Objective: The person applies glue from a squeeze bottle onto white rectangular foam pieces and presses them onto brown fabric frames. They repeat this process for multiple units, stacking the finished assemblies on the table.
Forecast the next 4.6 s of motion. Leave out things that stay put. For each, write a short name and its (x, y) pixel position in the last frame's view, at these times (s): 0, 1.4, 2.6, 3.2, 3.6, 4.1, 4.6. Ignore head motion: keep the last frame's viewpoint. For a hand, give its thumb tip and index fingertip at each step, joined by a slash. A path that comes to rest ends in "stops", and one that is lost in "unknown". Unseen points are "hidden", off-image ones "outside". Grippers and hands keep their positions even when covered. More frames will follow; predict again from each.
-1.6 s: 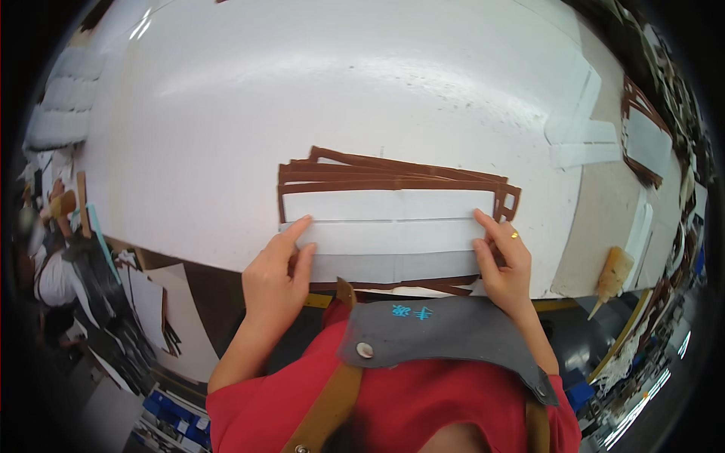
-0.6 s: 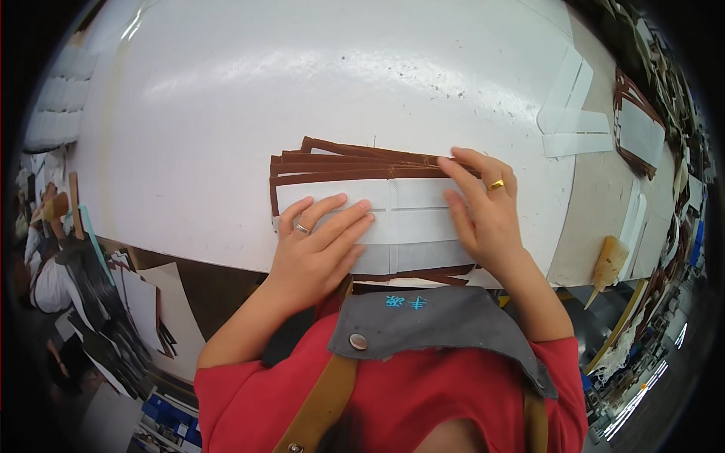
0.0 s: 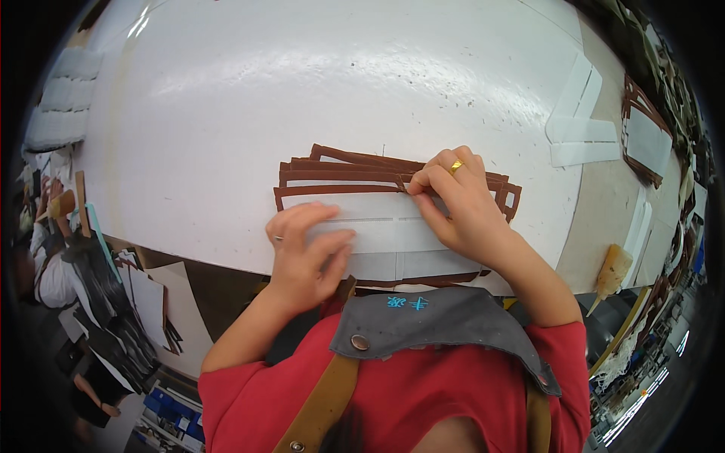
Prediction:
brown-edged fabric panel with white strip: (391, 234) outside outside stops
white slotted foam strip: hidden hidden hidden hidden hidden (532, 62) (614, 168)
white slotted foam strip: (585, 142) (585, 142) (575, 139) (584, 137) (561, 144) (543, 176) (546, 255)
left hand: (337, 242)/(342, 227) outside (525, 79)/(521, 56) (546, 89)/(537, 74) (534, 95)/(525, 75) (519, 95)/(521, 58) (591, 215)/(586, 192)
right hand: (424, 195)/(421, 191) outside (588, 151)/(595, 162) (610, 171)/(614, 158) (576, 178)/(557, 179) (559, 193)/(555, 204) (573, 234)/(590, 220)

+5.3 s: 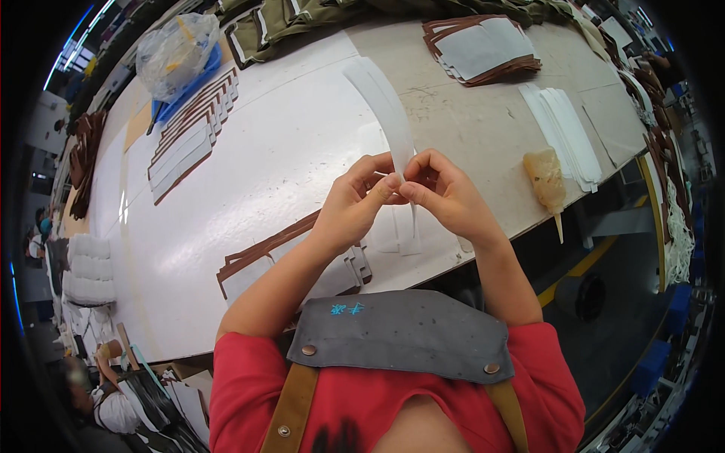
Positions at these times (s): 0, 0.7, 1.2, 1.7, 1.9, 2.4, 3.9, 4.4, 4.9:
white slotted foam strip: (389, 122) (402, 127) (330, 151) (396, 111) (430, 142) (433, 143) (436, 147) (415, 152) (287, 150)
white slotted foam strip: hidden hidden (497, 132) (448, 149) (433, 170) stops
white slotted foam strip: hidden hidden hidden hidden hidden (632, 125) (492, 165) stops
left hand: (396, 177)/(402, 161) (403, 180)/(407, 157) (309, 149)/(290, 130) (371, 121)/(355, 92) (405, 147)/(393, 118) (422, 167)/(409, 129) (434, 176)/(426, 136) (412, 187)/(398, 150) (274, 184)/(281, 177)
right hand: (404, 187)/(409, 180) (413, 183)/(415, 179) (524, 147)/(516, 145) (440, 175)/(440, 175) (438, 171)/(437, 170) (630, 156)/(634, 148) (422, 206)/(451, 184) (426, 195)/(438, 188) (557, 139)/(553, 136)

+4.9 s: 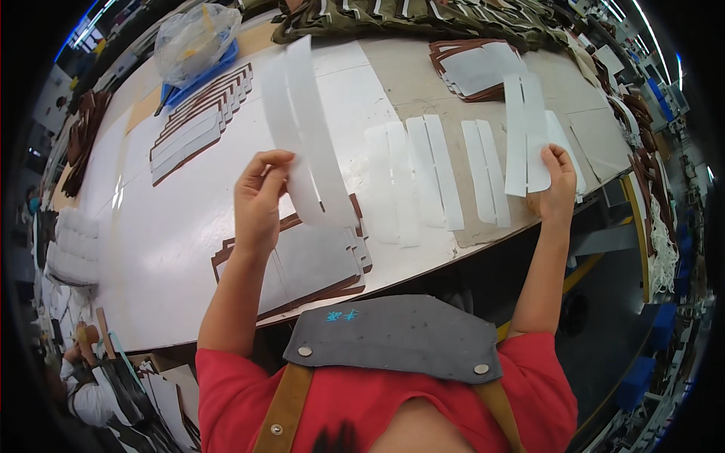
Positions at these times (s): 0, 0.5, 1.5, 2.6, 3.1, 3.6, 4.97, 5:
glue squeeze bottle: (535, 204) (533, 198) (530, 190) (349, 101) (413, 94) (501, 130) (615, 350) (615, 352)
white slotted foam strip: (304, 136) (344, 206) (344, 209) (341, 216) stops
white slotted foam strip: (524, 134) (480, 93) (446, 102) stops
left hand: (287, 166)/(295, 160) (322, 222)/(330, 212) (323, 194)/(326, 188) (330, 217)/(327, 194) (338, 215)/(331, 192) (338, 205)/(334, 190) (458, 116)/(458, 107) (468, 117)/(469, 108)
right hand: (545, 147)/(542, 146) (505, 110)/(505, 104) (529, 174)/(545, 179) (391, 87)/(389, 93) (480, 89)/(441, 88) (543, 120)/(517, 100) (619, 369)/(623, 343) (618, 371)/(623, 345)

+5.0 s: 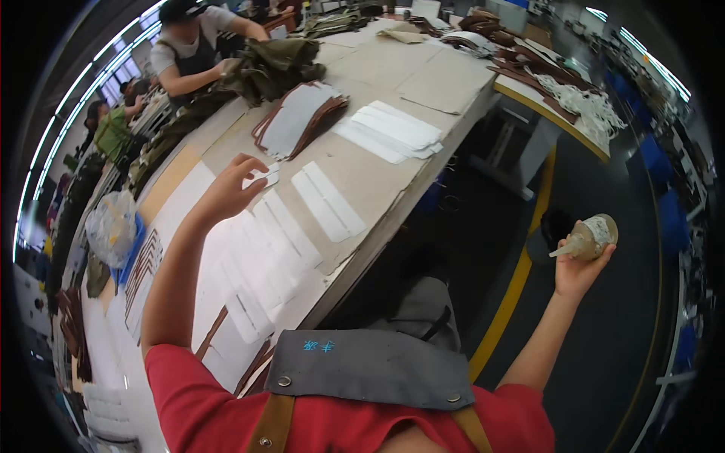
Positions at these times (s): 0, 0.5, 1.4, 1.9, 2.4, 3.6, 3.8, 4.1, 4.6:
glue squeeze bottle: (590, 238) (542, 236) (577, 274) (559, 286) (575, 278) (548, 293) (550, 282) (538, 258) (417, 176)
crumpled grey patterned rag: hidden hidden (475, 53) (466, 51) (458, 47) (449, 112) (453, 114) (396, 177) (297, 279)
left hand: (262, 181)/(263, 173) (356, 93)/(358, 90) (471, 61)/(471, 58) (464, 60)/(461, 61) (451, 53)/(448, 51) (435, 110)/(437, 111) (438, 111)/(442, 110) (371, 168)/(377, 167) (271, 274)/(279, 275)
right hand: (611, 249)/(596, 222) (564, 235)/(548, 222) (592, 259)/(580, 260) (577, 274)/(564, 273) (593, 269)/(578, 258) (569, 292)/(555, 278) (571, 282)/(556, 267) (561, 256)/(544, 241) (418, 162)/(418, 154)

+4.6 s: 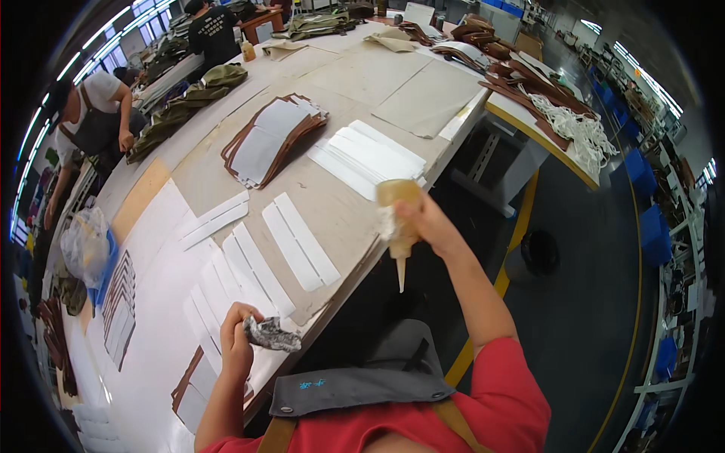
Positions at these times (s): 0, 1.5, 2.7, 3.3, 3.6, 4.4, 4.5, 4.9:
glue squeeze bottle: (399, 217) (361, 232) (351, 216) (226, 301) (228, 302) (244, 313) (247, 309) (252, 303)
crumpled grey patterned rag: (272, 334) (242, 314) (200, 377) (206, 378) (199, 377) (206, 370) (208, 370) (216, 370)
left hand: (246, 324)/(254, 325) (215, 321)/(221, 323) (191, 381)/(191, 372) (207, 378)/(196, 374) (195, 375)/(201, 368) (201, 370)/(204, 360) (204, 370)/(207, 360) (212, 370)/(212, 358)
right hand: (401, 207)/(400, 192) (456, 116)/(456, 112) (352, 207)/(337, 211) (225, 312)/(218, 304) (227, 303)/(216, 307) (244, 331)/(232, 322) (246, 327)/(234, 318) (250, 318)/(238, 310)

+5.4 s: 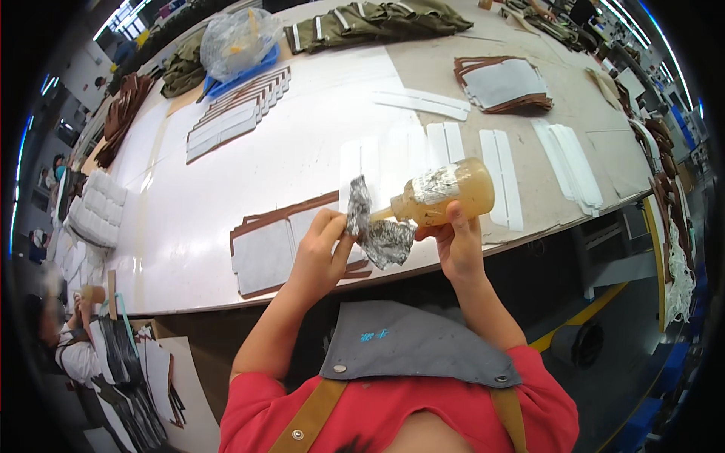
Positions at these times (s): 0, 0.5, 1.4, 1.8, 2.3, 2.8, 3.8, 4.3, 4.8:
glue squeeze bottle: (445, 194) (448, 190) (498, 154) (492, 155) (491, 151) (503, 163) (482, 137) (434, 110) (410, 104)
crumpled grey patterned rag: (374, 230) (382, 238) (338, 264) (177, 246) (316, 182) (393, 121) (430, 76) stops
left hand: (351, 232)/(352, 223) (357, 237)/(354, 243) (307, 281)/(307, 273) (180, 261)/(183, 259) (296, 191)/(302, 176) (370, 127)/(376, 119) (349, 183)/(355, 173) (345, 200)/(347, 190) (347, 202)/(348, 190)
right hand: (455, 201)/(438, 186) (461, 197)/(441, 180) (513, 153)/(496, 151) (512, 154)/(485, 148) (515, 160)/(479, 146) (532, 165)/(496, 157) (504, 129)/(477, 135) (440, 97)/(435, 106) (409, 89)/(412, 100)

